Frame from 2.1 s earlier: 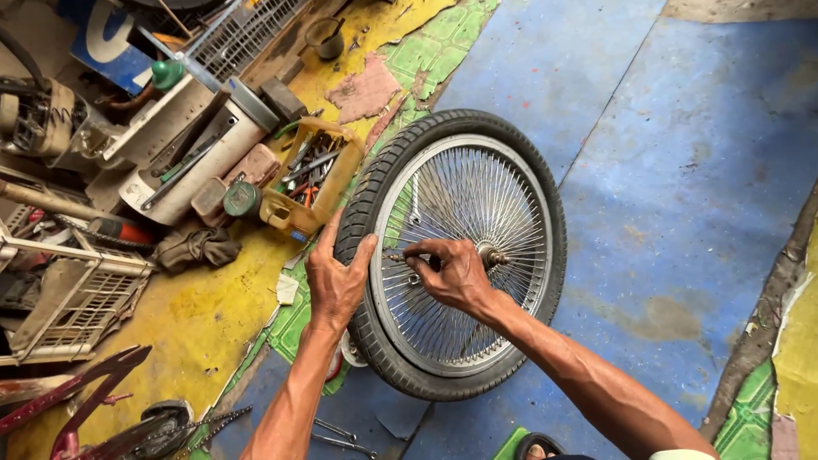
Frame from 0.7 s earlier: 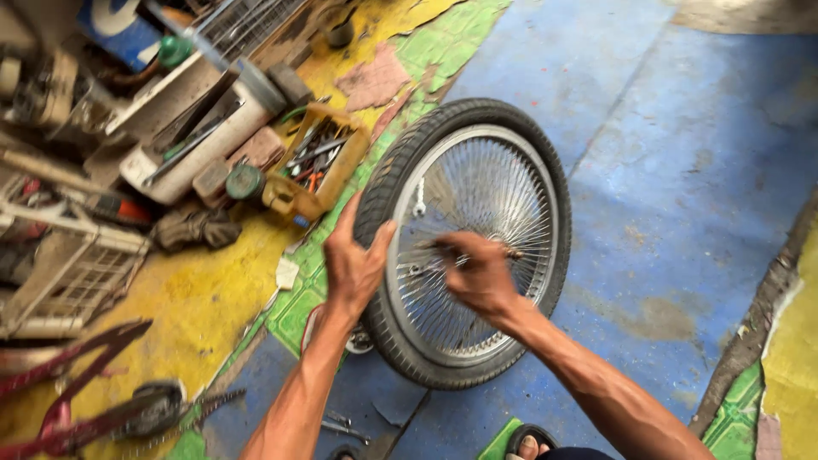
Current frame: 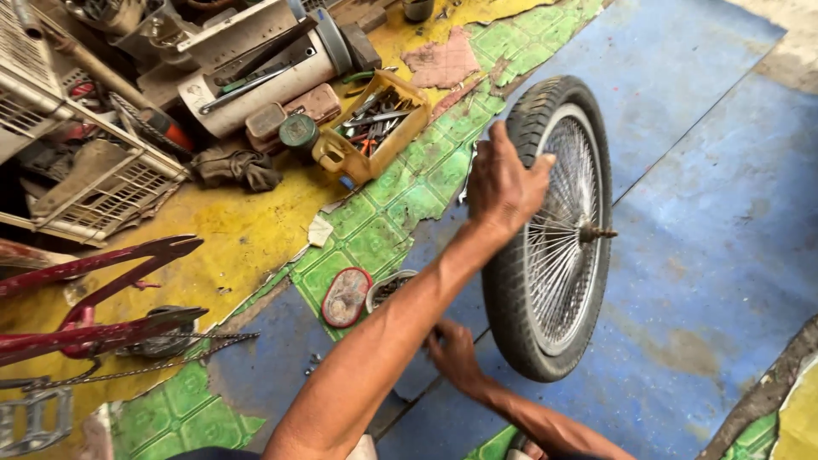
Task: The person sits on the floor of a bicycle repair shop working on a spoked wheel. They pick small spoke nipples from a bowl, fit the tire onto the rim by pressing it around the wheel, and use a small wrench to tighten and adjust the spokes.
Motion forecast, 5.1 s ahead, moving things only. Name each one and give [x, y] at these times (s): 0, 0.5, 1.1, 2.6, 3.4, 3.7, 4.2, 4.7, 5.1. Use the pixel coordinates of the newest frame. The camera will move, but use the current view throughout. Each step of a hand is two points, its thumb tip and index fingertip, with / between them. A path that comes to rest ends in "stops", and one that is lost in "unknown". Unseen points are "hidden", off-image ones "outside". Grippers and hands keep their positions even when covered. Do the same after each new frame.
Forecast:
spoked bicycle wheel with black tire: [552, 230] [544, 232] [584, 235] [558, 234] stops
left hand: [549, 160]/[494, 124] [526, 171]/[486, 127] [546, 209]/[528, 146] [512, 202]/[488, 150] [504, 206]/[488, 156] [501, 206]/[486, 157] [510, 212]/[494, 159] [508, 212]/[493, 160] [494, 213]/[485, 161]
right hand: [415, 327]/[416, 328] [485, 410]/[475, 396] [538, 227]/[556, 205] [505, 232]/[512, 221] [497, 238]/[507, 220] [497, 231]/[499, 231] [502, 228]/[505, 229] [500, 227]/[503, 226] [499, 236]/[501, 230]

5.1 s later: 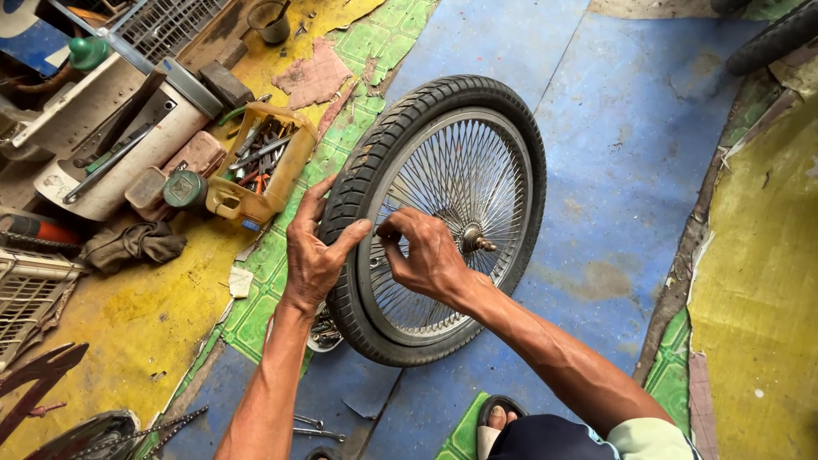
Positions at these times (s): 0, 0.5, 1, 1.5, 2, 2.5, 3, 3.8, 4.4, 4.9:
spoked bicycle wheel with black tire: [437, 222] [442, 220] [450, 223] [493, 226] [522, 239] [507, 240] [482, 235] [487, 229] [493, 216] [481, 215]
left hand: [367, 224]/[344, 176] [385, 220]/[357, 169] [397, 214]/[380, 167] [444, 225]/[429, 153] [494, 205]/[454, 206] [493, 211]/[456, 209] [489, 211]/[438, 165] [475, 198]/[426, 180] [428, 195]/[395, 200] [433, 191]/[390, 208]
right hand: [388, 240]/[388, 234] [402, 222]/[411, 197] [429, 195]/[455, 157] [487, 195]/[492, 120] [525, 182]/[548, 153] [561, 199]/[556, 130] [541, 162]/[571, 120] [535, 154]/[564, 127] [453, 220]/[453, 208] [435, 216]/[434, 199]

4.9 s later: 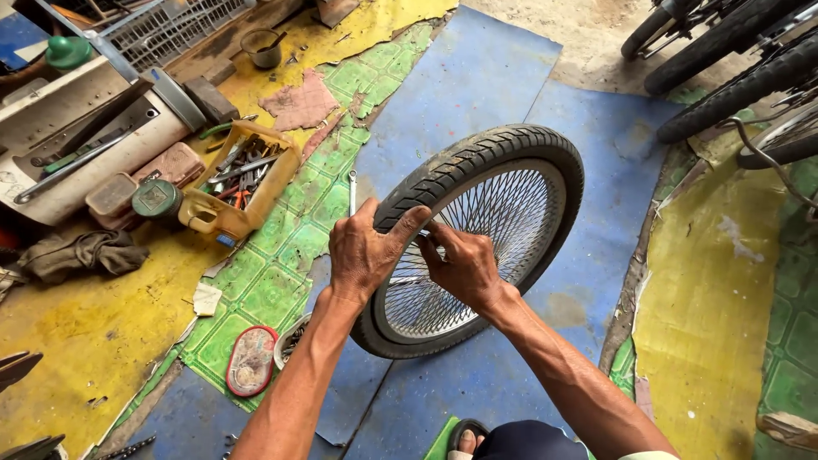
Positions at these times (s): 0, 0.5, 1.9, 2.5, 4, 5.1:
spoked bicycle wheel with black tire: [465, 241] [467, 246] [429, 236] [439, 238] [450, 237] [459, 209]
left hand: [426, 217]/[382, 230] [429, 225]/[386, 233] [404, 219]/[383, 193] [415, 227]/[394, 200] [450, 215]/[425, 192] [425, 196]/[412, 170]
right hand: [422, 241]/[423, 225] [432, 247]/[435, 249] [412, 220]/[411, 207] [421, 217]/[430, 208] [464, 185]/[524, 150] [502, 173]/[513, 117]

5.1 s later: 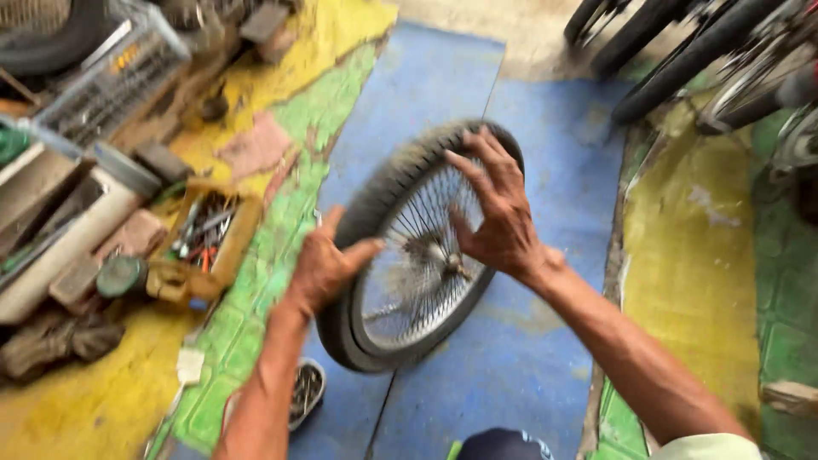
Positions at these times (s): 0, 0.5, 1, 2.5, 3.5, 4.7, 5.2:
spoked bicycle wheel with black tire: [419, 248] [412, 248] [415, 274] [375, 274] [379, 277] [427, 317] [397, 288]
left hand: [380, 243]/[364, 215] [369, 256]/[349, 233] [406, 278]/[356, 241] [350, 261]/[310, 246] [337, 260]/[309, 242] [427, 342]/[404, 317] [360, 267]/[335, 256]
right hand: [456, 204]/[451, 152] [386, 232]/[389, 215] [413, 259]/[412, 252] [353, 255]/[359, 249] [375, 252]/[372, 219] [463, 293]/[442, 266] [395, 264]/[367, 209]

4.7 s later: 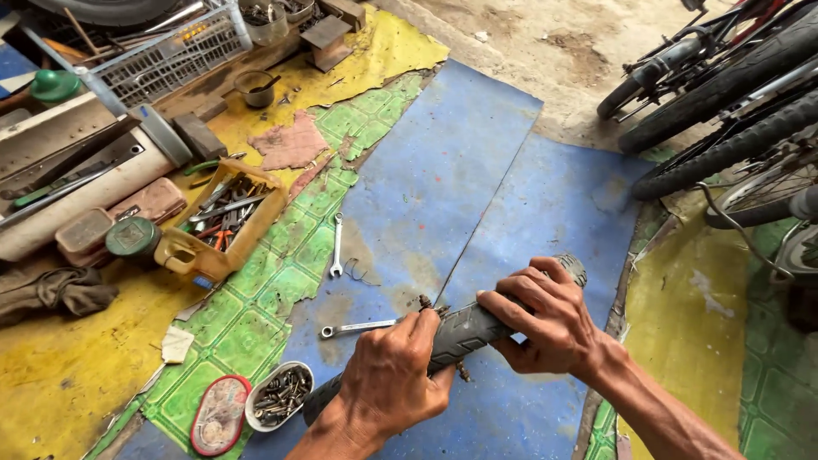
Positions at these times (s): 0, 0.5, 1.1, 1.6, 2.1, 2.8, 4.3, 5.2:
spoked bicycle wheel with black tire: [450, 339] [426, 306] [423, 305] [421, 306] [427, 316] [497, 346] [382, 277] [466, 333]
left hand: [442, 363]/[427, 333] [391, 277]/[370, 262] [393, 279]/[374, 265] [395, 281]/[377, 264] [409, 306]/[389, 288] [480, 363]/[471, 338] [338, 257]/[325, 233] [397, 376]/[402, 370]
right hand: [488, 323]/[477, 292] [424, 281]/[418, 224] [418, 278]/[420, 222] [420, 276]/[420, 227] [448, 301]/[430, 242] [530, 352]/[534, 318] [441, 293]/[448, 296] [517, 268]/[530, 260]

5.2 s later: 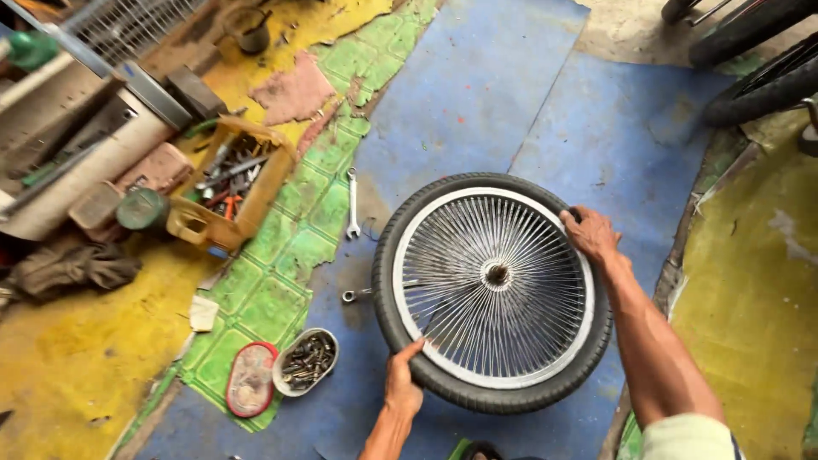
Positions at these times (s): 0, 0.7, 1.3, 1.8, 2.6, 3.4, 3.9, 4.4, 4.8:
left hand: [421, 335]/[427, 328] [460, 392]/[455, 406] [329, 372]/[317, 375] [334, 360]/[323, 363] [456, 343]/[452, 339] [443, 385]/[445, 377] [444, 371]/[442, 371] [439, 374]/[446, 363] [453, 365]/[452, 361]
right hand: [553, 214]/[568, 203] [453, 342]/[446, 335] [353, 356]/[349, 346] [400, 323]/[401, 318] [455, 344]/[447, 330] [460, 351]/[467, 354] [462, 353]/[467, 356] [456, 352]/[463, 355] [456, 353]/[460, 352]

